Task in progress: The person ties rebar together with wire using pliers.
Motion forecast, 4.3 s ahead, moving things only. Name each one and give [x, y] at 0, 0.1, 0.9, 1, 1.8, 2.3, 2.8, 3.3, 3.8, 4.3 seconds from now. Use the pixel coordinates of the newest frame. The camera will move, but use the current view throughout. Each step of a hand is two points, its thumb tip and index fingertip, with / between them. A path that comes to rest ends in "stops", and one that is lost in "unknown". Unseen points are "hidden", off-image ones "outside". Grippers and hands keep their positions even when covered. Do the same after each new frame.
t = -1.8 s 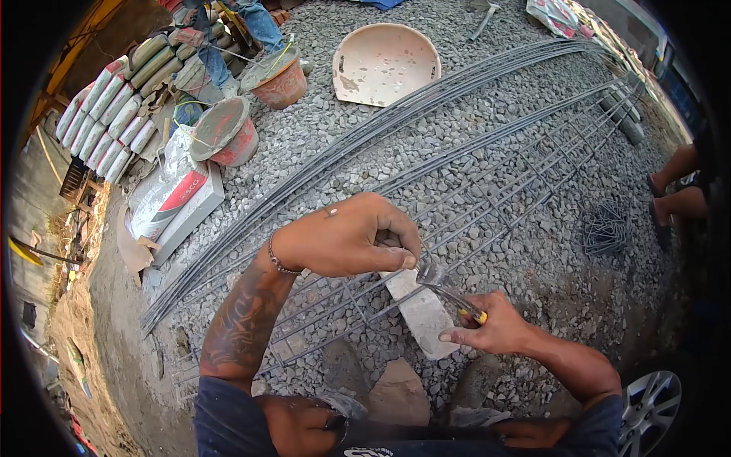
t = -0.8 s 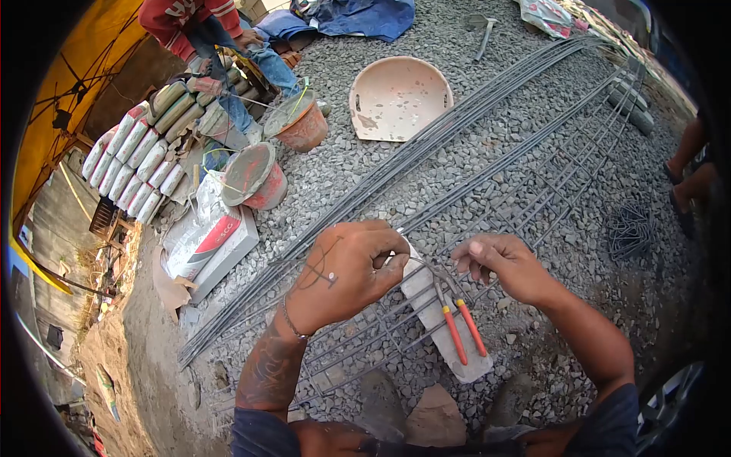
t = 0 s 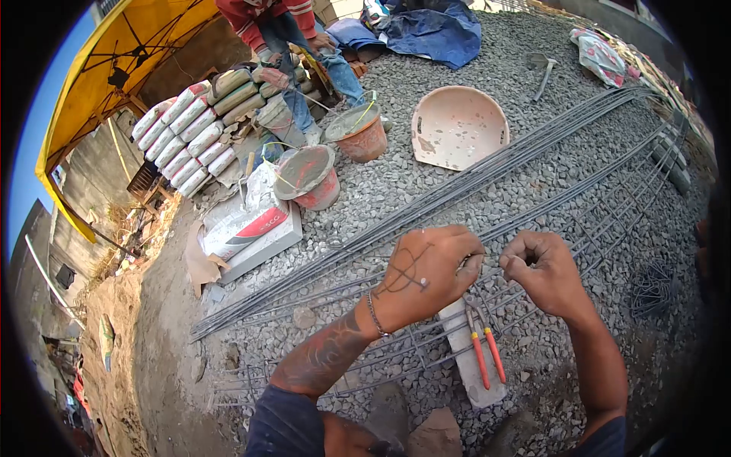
bundle of tie wire: [491, 256] [501, 248] [484, 243] [484, 240] [490, 252] [497, 252] [495, 230] [503, 249] [465, 244] [452, 240]
left hand: [479, 268]/[477, 262] [480, 266]/[482, 258] [473, 262]/[471, 252] [470, 254]/[467, 248] [482, 259]/[477, 252] [484, 253]/[481, 246] [486, 239]/[486, 231] [496, 250]/[495, 257] [462, 248]/[459, 244] [447, 239]/[446, 237]
right hand: [504, 267]/[507, 272] [508, 253]/[513, 259] [496, 246]/[502, 243] [498, 243]/[503, 242] [504, 258]/[507, 251] [507, 254]/[511, 253] [500, 239]/[508, 238] [512, 244]/[508, 251] [498, 341]/[515, 312] [495, 355]/[501, 342]

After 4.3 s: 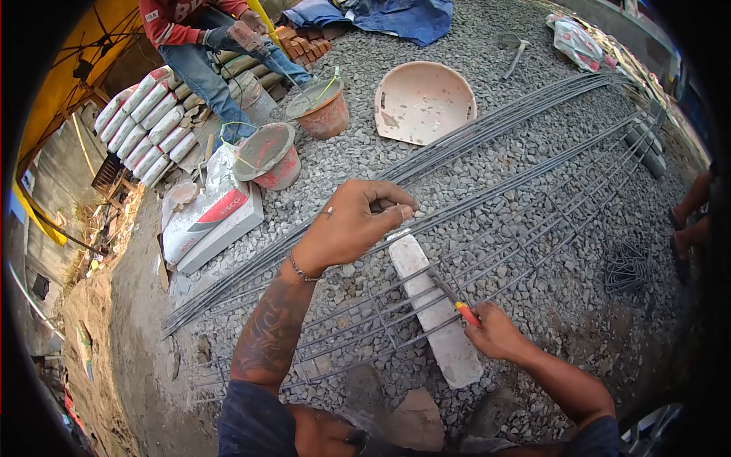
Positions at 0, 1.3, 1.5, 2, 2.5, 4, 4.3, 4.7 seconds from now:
red-handled pliers: [457, 303] [477, 315] [466, 314] [443, 318] [459, 301] [442, 314] stops
bundle of tie wire: [416, 213] [423, 277] [418, 278] [393, 264] [429, 231] [478, 261] [472, 217] [452, 226]
left hand: [410, 211]/[409, 210] [408, 284]/[408, 284] [404, 283]/[405, 282] [395, 266]/[395, 265] [425, 232]/[423, 231] [466, 261]/[460, 258] [467, 213]/[464, 213] [445, 170]/[449, 177]
right hand: [468, 333]/[474, 320] [508, 349]/[505, 339] [492, 346]/[490, 337] [437, 362]/[462, 353] [457, 333]/[449, 330] [496, 263]/[498, 259] [514, 233]/[526, 208] [461, 260]/[456, 259]

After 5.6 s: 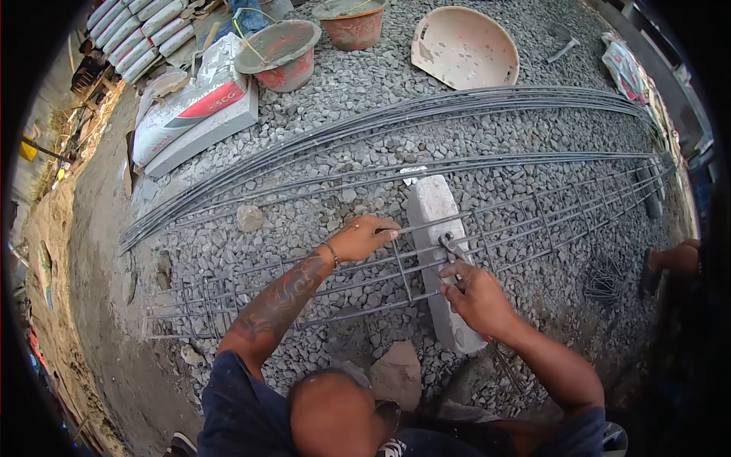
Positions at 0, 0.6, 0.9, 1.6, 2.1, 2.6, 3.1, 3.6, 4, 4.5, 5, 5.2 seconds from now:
bundle of tie wire: [500, 360] [493, 353] [476, 339] [447, 323] [457, 315] [457, 316] [450, 320] [411, 289] [408, 286] [475, 286] [443, 199] [416, 208]
left hand: [396, 235]/[398, 229] [391, 228]/[395, 225] [393, 229]/[395, 229] [392, 227]/[394, 225] [392, 244]/[386, 235] [391, 248]/[380, 244] [390, 233]/[387, 244] [391, 228]/[390, 232] [394, 226]/[391, 231] [393, 228]/[389, 228] [392, 235]/[393, 231] [393, 234]/[386, 230]
right hand: [450, 284]/[448, 274] [446, 274]/[445, 268] [428, 259]/[428, 254] [399, 248]/[406, 243] [398, 248]/[402, 244] [397, 249]/[401, 244] [397, 250]/[402, 244] [391, 246]/[405, 248] [388, 246]/[405, 248] [405, 246]/[413, 249] [393, 212]/[397, 211] [383, 221]/[392, 214]

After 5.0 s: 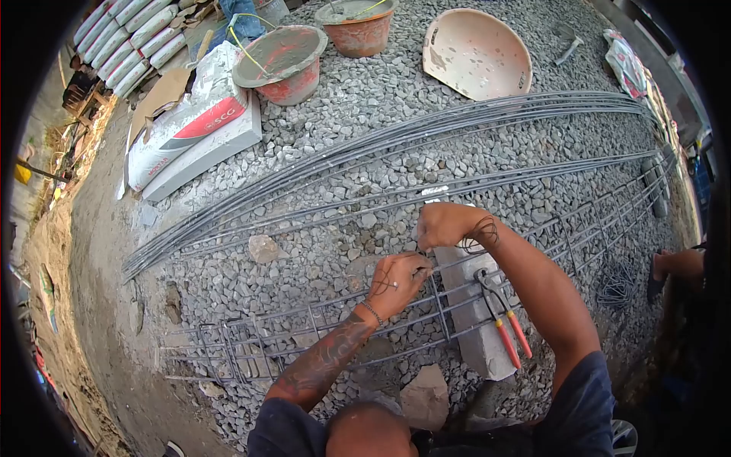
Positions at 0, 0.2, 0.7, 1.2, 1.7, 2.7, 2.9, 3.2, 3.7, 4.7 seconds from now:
red-handled pliers: [503, 319] [503, 319] [503, 319] [501, 308] [509, 256] [454, 214] [450, 215] [443, 217] [453, 215] [445, 195]
bundle of tie wire: [480, 234] [452, 244] [493, 278] [469, 283] [487, 295] stops
left hand: [427, 273]/[427, 267] [427, 269]/[418, 265] [429, 266]/[423, 266] [408, 272]/[416, 261] [492, 224]/[495, 218] [451, 183]/[461, 204] [448, 182]/[457, 205] [434, 175]/[449, 200] [451, 185]/[462, 206] [470, 216]/[450, 203]
right hand: [426, 246]/[428, 244] [417, 259]/[425, 249] [499, 254]/[503, 247] [522, 346]/[531, 325] [547, 241]/[545, 238] [480, 176]/[477, 188] [479, 177]/[477, 189] [481, 178]/[478, 190] [474, 177]/[471, 187] [463, 130]/[442, 151]

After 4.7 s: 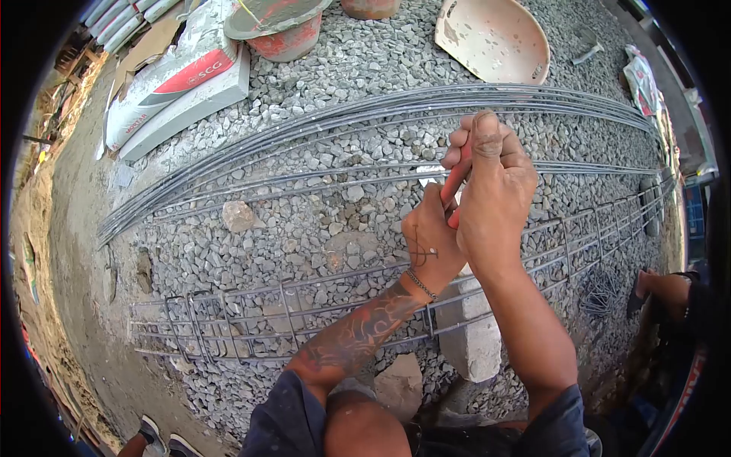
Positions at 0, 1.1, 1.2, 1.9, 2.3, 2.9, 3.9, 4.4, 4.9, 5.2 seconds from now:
red-handled pliers: [457, 185] [421, 192] [419, 195] [480, 195] [471, 172] [450, 185] [449, 176] [555, 260] [561, 256] [497, 284]
bundle of tie wire: [487, 306] [487, 306] [487, 306] [505, 176] [488, 178] [486, 157] [495, 169] [591, 241] [439, 234] [396, 257]
left hand: [476, 208]/[454, 190] [434, 292]/[400, 265] [435, 291]/[399, 267] [484, 236]/[479, 216] [481, 203]/[464, 209] [465, 203]/[457, 206] [475, 192]/[467, 179] [577, 235]/[562, 237] [424, 215]/[440, 242] [414, 275]/[433, 282]
right hand: [497, 112]/[460, 130] [410, 112]/[410, 135] [401, 121]/[403, 142] [532, 129]/[502, 141] [549, 137]/[503, 130] [511, 107]/[458, 130] [488, 106]/[445, 129] [616, 205]/[610, 220] [599, 265]/[598, 290] [501, 336]/[515, 343]

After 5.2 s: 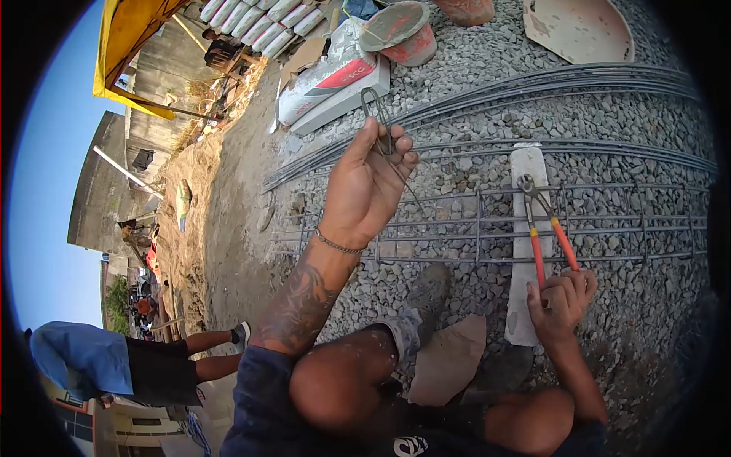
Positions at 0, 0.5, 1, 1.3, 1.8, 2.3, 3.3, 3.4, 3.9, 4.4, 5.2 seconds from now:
bundle of tie wire: [382, 128] [321, 203] [357, 241] [360, 238] [361, 233] [356, 235] [344, 206] [356, 215] [368, 249] [387, 251] [428, 337]
left hand: [367, 120]/[383, 129] [322, 204]/[318, 209] [348, 238]/[343, 240] [348, 237]/[344, 239] [347, 238]/[342, 240] [345, 238]/[341, 239] [327, 191]/[334, 205] [338, 198]/[346, 213] [348, 245]/[359, 244] [366, 238]/[377, 246] [406, 341]/[394, 346]
right hand: [539, 284]/[551, 296] [406, 273]/[417, 260] [400, 236]/[404, 235] [408, 235]/[411, 235] [410, 234]/[414, 233] [403, 234]/[407, 233] [420, 283]/[429, 265] [399, 280]/[407, 262] [421, 285]/[413, 277] [441, 288]/[435, 276] [487, 278]/[483, 266]

